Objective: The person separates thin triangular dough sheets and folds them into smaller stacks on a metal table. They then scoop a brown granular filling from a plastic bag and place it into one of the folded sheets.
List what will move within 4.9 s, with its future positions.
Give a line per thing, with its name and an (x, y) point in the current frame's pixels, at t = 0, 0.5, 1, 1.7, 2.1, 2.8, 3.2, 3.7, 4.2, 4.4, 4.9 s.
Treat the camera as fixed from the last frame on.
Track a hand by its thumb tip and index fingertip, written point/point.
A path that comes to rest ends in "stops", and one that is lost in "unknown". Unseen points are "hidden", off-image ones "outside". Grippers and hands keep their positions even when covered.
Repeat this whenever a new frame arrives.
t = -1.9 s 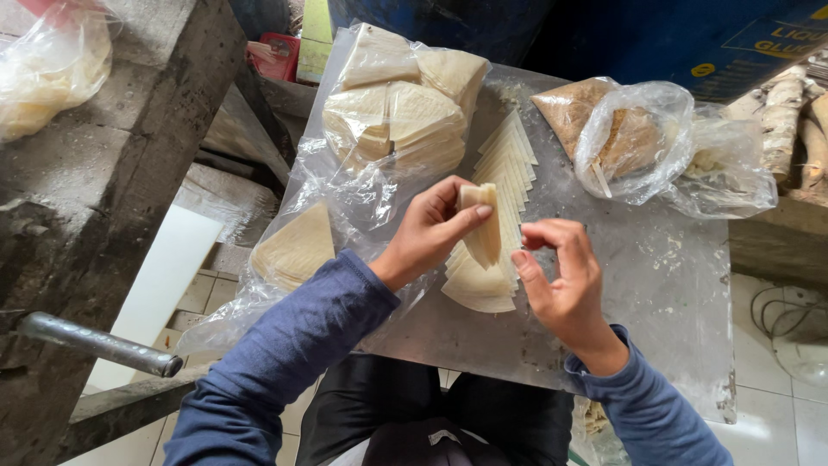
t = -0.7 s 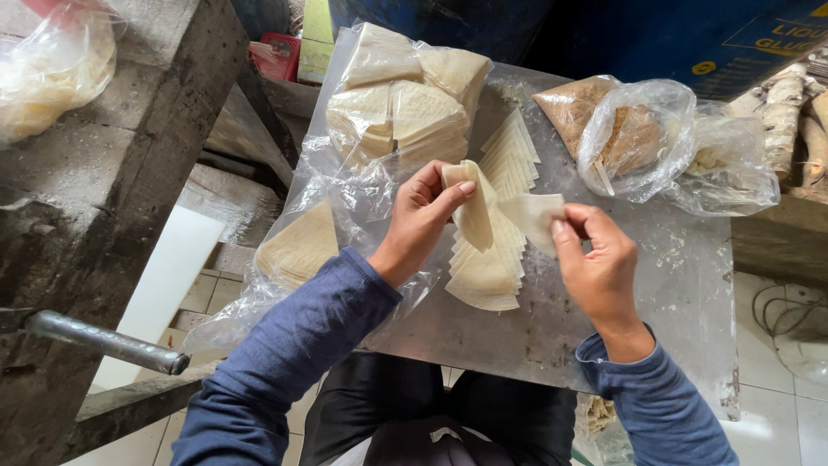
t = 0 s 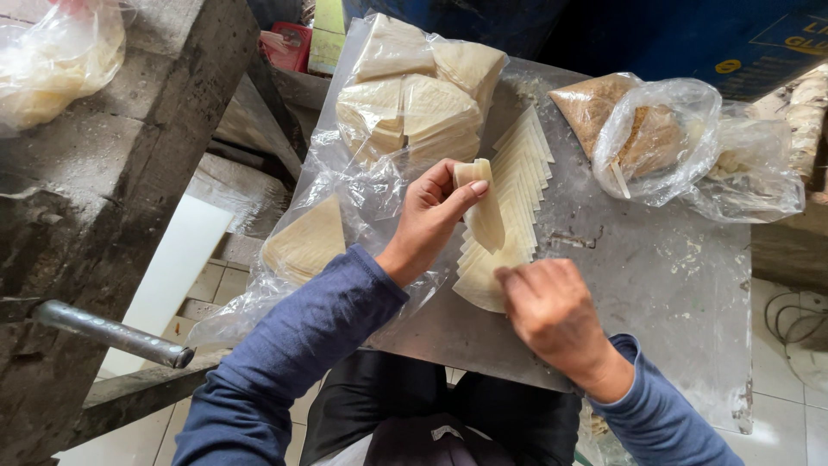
small stack of triangular dough sheets: (481, 202) (482, 204) (484, 203) (479, 203) (480, 203) (509, 223) (518, 232) (504, 230) (503, 223) (483, 200) (476, 195)
triangular dough sheet: (489, 285) (486, 280) (541, 246) (492, 281) (492, 279) (494, 297) stops
triangular dough sheet: hidden hidden hidden hidden hidden hidden hidden hidden (554, 224) (597, 217) (569, 268)
left hand: (482, 185)/(480, 185) (481, 189)/(481, 187) (482, 189)/(482, 186) (479, 186)/(478, 186) (480, 189)/(480, 188) (505, 212)/(516, 208) (514, 226)/(519, 218) (515, 228)/(515, 217) (497, 208)/(502, 202) (482, 184)/(480, 177) (472, 176)/(470, 166)
right hand: (508, 288)/(501, 269) (502, 296)/(498, 278) (550, 262)/(548, 250) (490, 321)/(484, 295) (494, 317)/(484, 290) (523, 256)/(534, 220) (531, 243)/(535, 222) (528, 240)/(532, 231) (580, 225)/(579, 216) (634, 224)/(631, 213) (574, 279)/(575, 269)

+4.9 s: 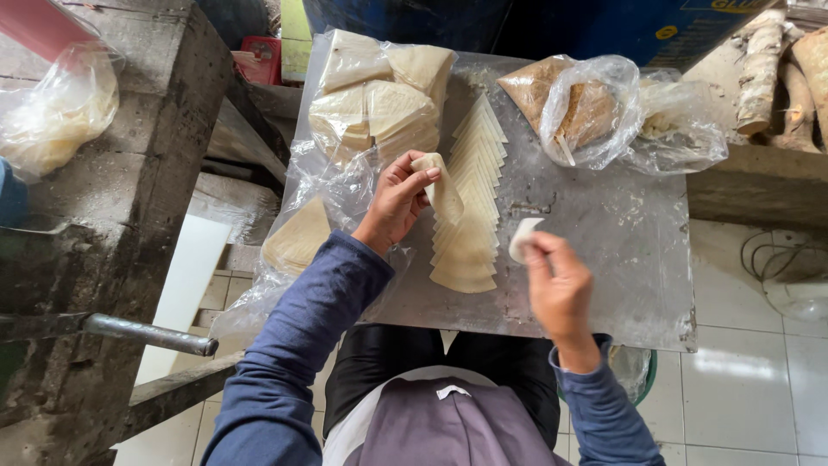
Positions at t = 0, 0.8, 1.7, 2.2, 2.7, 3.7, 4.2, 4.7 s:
small stack of triangular dough sheets: (440, 186) (435, 180) (454, 202) (468, 224) (447, 187) (460, 191) (462, 209) (449, 199)
triangular dough sheet: (524, 239) (464, 264) (460, 277) (460, 277) (460, 277) hidden hidden hidden
triangular dough sheet: hidden hidden hidden (498, 216) (488, 247) (457, 271) stops
left hand: (434, 170)/(432, 162) (428, 164)/(426, 156) (451, 188)/(455, 179) (463, 207)/(471, 203) (438, 173)/(444, 168) (445, 183)/(458, 168) (460, 210)/(456, 201) (438, 170)/(440, 175)
right hand: (530, 248)/(530, 240) (467, 298)/(455, 272) (472, 266)/(492, 234) (497, 228)/(490, 216) (491, 261)/(491, 244) (445, 301)/(458, 266) (457, 223)/(482, 196) (551, 239)/(552, 232)

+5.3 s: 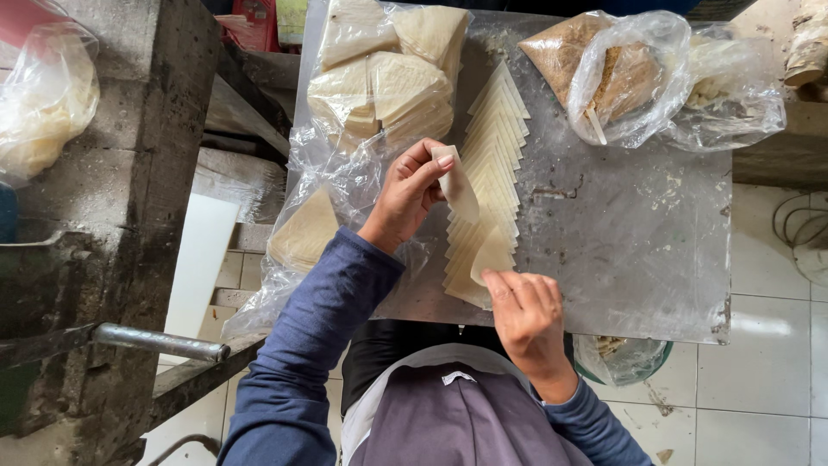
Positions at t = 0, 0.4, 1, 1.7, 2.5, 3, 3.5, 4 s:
small stack of triangular dough sheets: (457, 183) (455, 183) (457, 183) (491, 188) (534, 220) (478, 288) stops
triangular dough sheet: (493, 256) (478, 281) (479, 284) (479, 298) (479, 298) hidden hidden hidden
left hand: (445, 156)/(447, 161) (445, 157)/(447, 160) (448, 159)/(450, 162) (466, 181)/(486, 171) (467, 168)/(474, 164) (483, 245)/(484, 224) (461, 272)/(447, 221) (467, 281)/(446, 218)
right hand: (495, 287)/(486, 268) (483, 309)/(469, 289) (465, 314)/(466, 293) (482, 214)/(498, 183) (544, 241)/(549, 230) (490, 312)/(479, 298) (481, 321)/(472, 304) (479, 319)/(470, 303)

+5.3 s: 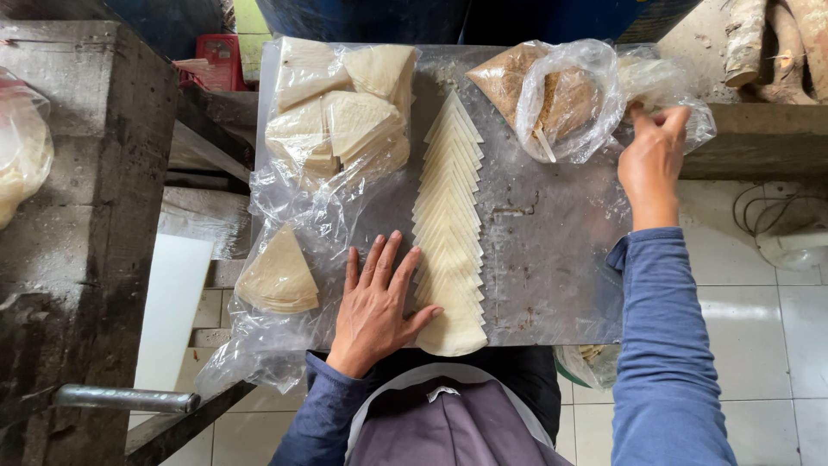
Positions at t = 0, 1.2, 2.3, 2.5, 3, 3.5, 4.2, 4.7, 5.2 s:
right hand: (645, 142)/(634, 118) (627, 151)/(632, 141) (486, 291)/(450, 283) (491, 280)/(448, 274) (484, 268)/(451, 260) (481, 268)/(440, 263) (477, 230)/(439, 225) (475, 218)/(445, 209) (477, 217)/(452, 211)

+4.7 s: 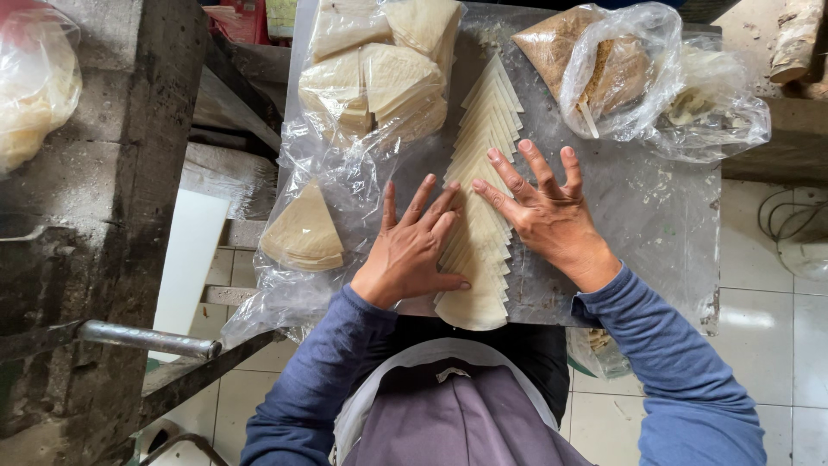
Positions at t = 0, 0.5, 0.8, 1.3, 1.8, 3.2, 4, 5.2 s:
left hand: (463, 289)/(453, 210) (462, 288)/(452, 208) (463, 288)/(453, 208) (466, 288)/(455, 206) (466, 286)/(456, 206) (465, 288)/(456, 207) (471, 274)/(456, 204) (460, 182)/(464, 149)
right hand: (508, 194)/(478, 182) (512, 192)/(487, 184) (489, 173)/(483, 185) (503, 192)/(481, 184) (482, 221)/(482, 169) (491, 198)/(484, 158) (495, 192)/(488, 157) (497, 187)/(487, 156)

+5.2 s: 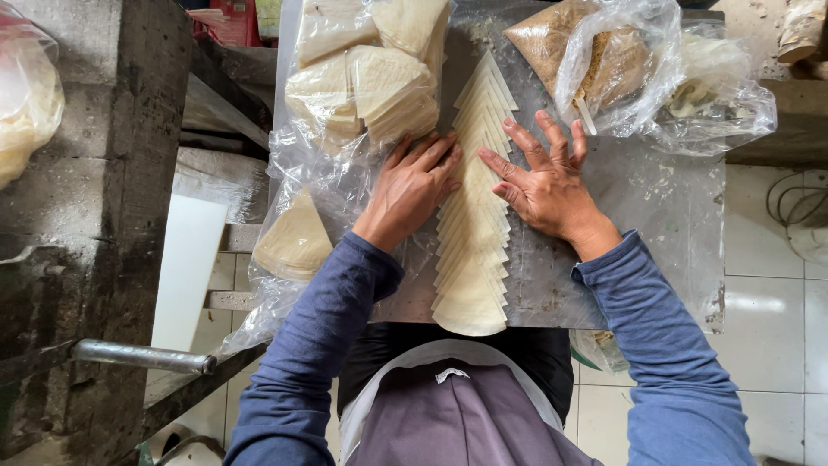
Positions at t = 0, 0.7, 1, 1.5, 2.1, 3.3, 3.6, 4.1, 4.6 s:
right hand: (493, 187)/(482, 156) (723, 152)/(699, 134) (711, 142)/(700, 111) (683, 134)/(684, 118) (677, 138)/(673, 118) (516, 161)/(481, 153) (517, 156)/(480, 149) (529, 150)/(481, 156) (517, 144)/(479, 136)

